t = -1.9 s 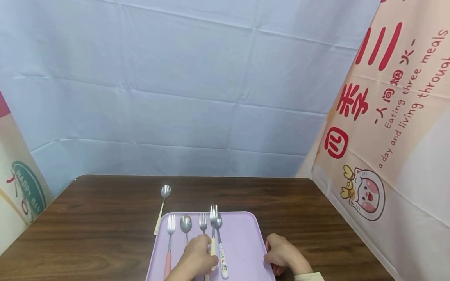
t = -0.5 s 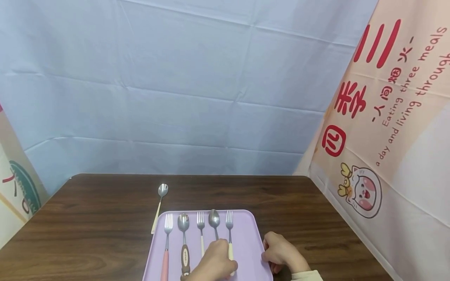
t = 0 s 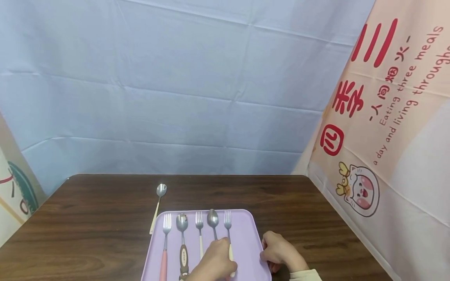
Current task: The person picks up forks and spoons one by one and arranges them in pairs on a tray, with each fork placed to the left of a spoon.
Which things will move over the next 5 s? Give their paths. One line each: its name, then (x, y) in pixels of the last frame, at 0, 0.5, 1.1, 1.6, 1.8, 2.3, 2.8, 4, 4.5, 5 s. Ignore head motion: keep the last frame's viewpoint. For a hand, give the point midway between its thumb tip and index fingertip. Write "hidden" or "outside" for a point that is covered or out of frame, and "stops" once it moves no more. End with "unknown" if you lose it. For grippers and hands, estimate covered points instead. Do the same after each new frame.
left hand: (237, 261) (238, 262) (237, 265) (237, 263) (238, 264) (238, 264) (243, 259) (237, 267) (213, 251) (192, 241)

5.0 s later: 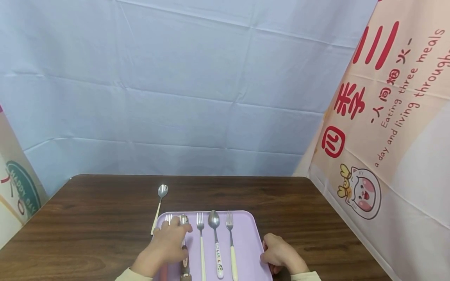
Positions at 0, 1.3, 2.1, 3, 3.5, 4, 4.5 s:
left hand: (193, 242) (159, 230) (161, 224) (159, 222) (151, 221) (149, 224) (152, 226)

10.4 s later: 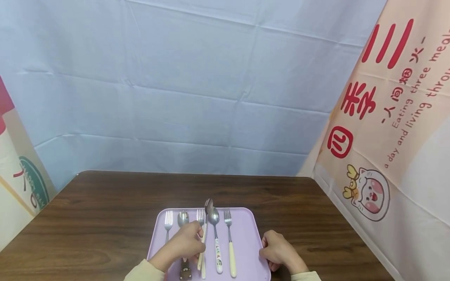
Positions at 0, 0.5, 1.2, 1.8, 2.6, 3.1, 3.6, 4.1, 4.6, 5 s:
spoon with slim cream handle: hidden (220, 239) (242, 239) (246, 251) (246, 244) stops
right hand: (270, 251) (273, 252) (274, 253) (276, 260) (274, 255) stops

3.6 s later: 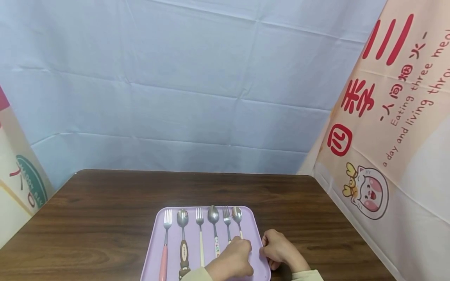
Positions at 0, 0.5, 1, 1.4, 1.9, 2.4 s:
left hand: (253, 263) (252, 262) (253, 264) (254, 257) (234, 245) (202, 232)
right hand: (269, 250) (269, 250) (269, 250) (269, 249) (270, 250) (263, 243)

